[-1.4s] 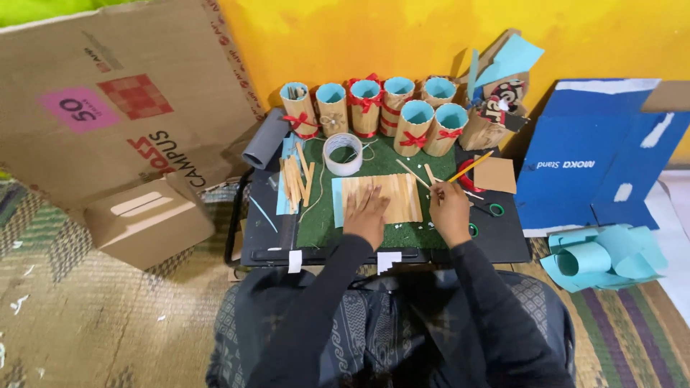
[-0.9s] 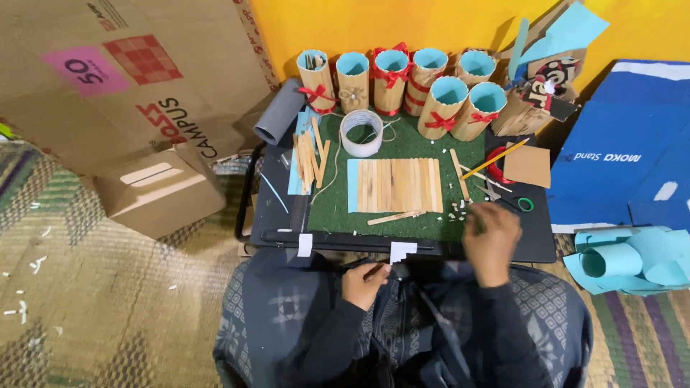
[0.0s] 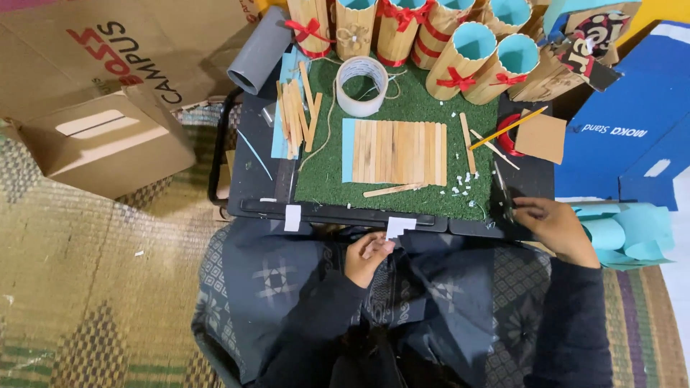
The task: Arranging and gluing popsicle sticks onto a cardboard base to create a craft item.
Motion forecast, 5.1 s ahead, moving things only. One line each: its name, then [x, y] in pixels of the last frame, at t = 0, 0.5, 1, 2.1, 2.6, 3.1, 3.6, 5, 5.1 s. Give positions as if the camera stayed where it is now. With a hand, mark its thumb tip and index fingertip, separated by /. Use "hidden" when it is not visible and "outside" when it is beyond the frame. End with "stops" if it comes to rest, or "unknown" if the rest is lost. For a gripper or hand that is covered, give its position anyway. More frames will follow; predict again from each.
green-handled scissors: [506, 200] [449, 248] [439, 236] [451, 243] [413, 281] [406, 272] [405, 275] [413, 288] [414, 289]
left hand: [389, 249]/[386, 236] [399, 238]/[398, 238] [403, 239]/[402, 239] [403, 241]/[406, 241] [400, 256]/[396, 247] [396, 242]/[396, 241] [398, 244]/[399, 245] [389, 264]/[391, 251] [389, 265]/[388, 261]
right hand: [519, 217]/[517, 207] [462, 266]/[450, 249] [447, 251]/[438, 238] [467, 264]/[455, 255] [412, 300]/[403, 278] [399, 288]/[396, 267] [397, 290]/[397, 268] [420, 308]/[417, 274] [420, 308]/[416, 274]

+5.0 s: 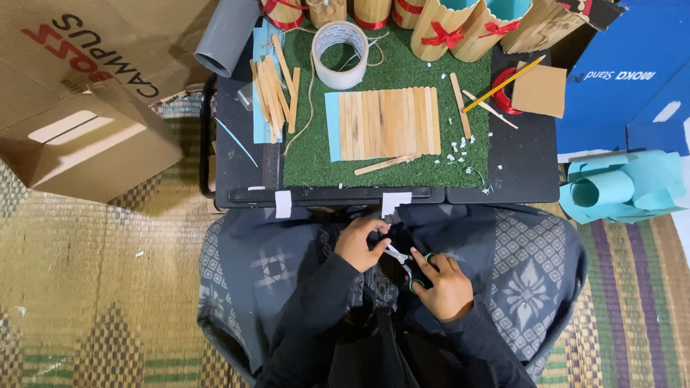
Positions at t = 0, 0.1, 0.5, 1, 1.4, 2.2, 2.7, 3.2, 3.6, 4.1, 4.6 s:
green-handled scissors: [410, 265] [410, 265] [407, 263] [405, 263] [405, 263] [401, 264] [401, 264] [402, 265] [411, 270] [405, 248] [403, 252]
left hand: [384, 242]/[385, 229] [384, 243]/[382, 239] [380, 236]/[380, 236] [352, 176]/[351, 175] [354, 176]/[354, 176] [353, 170]/[350, 180] [356, 172]/[350, 180] [353, 173]/[349, 179] [352, 173]/[346, 178] [368, 205]/[361, 207] [382, 212]/[380, 220]
right hand: [419, 283]/[413, 250] [419, 283]/[413, 250] [416, 282]/[413, 249] [415, 282]/[412, 249] [414, 283]/[411, 248] [407, 283]/[407, 254] [407, 282]/[408, 255] [408, 285]/[408, 257] [401, 292]/[407, 259] [394, 263]/[396, 255] [392, 265]/[394, 264]

